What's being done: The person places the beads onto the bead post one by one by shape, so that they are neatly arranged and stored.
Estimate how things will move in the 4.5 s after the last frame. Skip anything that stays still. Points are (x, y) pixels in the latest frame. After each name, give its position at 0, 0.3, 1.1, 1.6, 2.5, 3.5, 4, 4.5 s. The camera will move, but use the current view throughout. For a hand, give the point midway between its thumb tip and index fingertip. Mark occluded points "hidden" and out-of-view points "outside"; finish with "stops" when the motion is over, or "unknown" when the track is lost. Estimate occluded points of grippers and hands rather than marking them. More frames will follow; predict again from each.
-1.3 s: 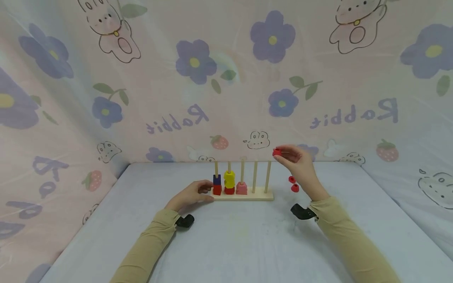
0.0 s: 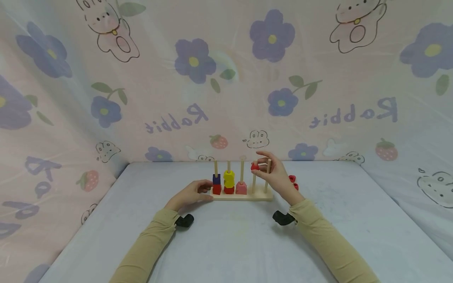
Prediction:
red dome-shaped bead: (255, 167) (254, 178) (254, 192) stops
red dome-shaped bead: (296, 187) (296, 187) (296, 187) (296, 187) (294, 187) (291, 171) (272, 153) (256, 161)
right hand: (256, 163) (255, 175) (263, 178) (287, 172) (294, 185) (292, 170) (275, 153) (259, 162)

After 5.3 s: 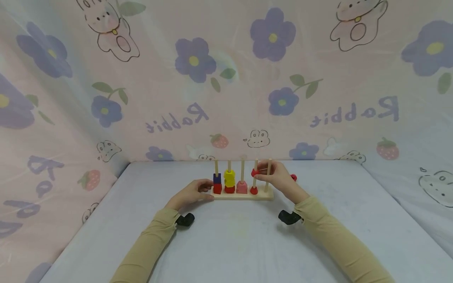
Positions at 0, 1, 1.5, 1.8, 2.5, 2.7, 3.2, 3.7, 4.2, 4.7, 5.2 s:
red dome-shaped bead: (256, 173) (254, 186) stops
red dome-shaped bead: (294, 178) (294, 178) (294, 178) (294, 178) (292, 178) (292, 178) (290, 177) (282, 153) (262, 156) (255, 162) (255, 178)
right hand: (257, 173) (271, 180) (296, 169) (300, 171) (295, 177) (294, 177) (291, 177) (284, 153) (264, 158) (257, 162) (257, 179)

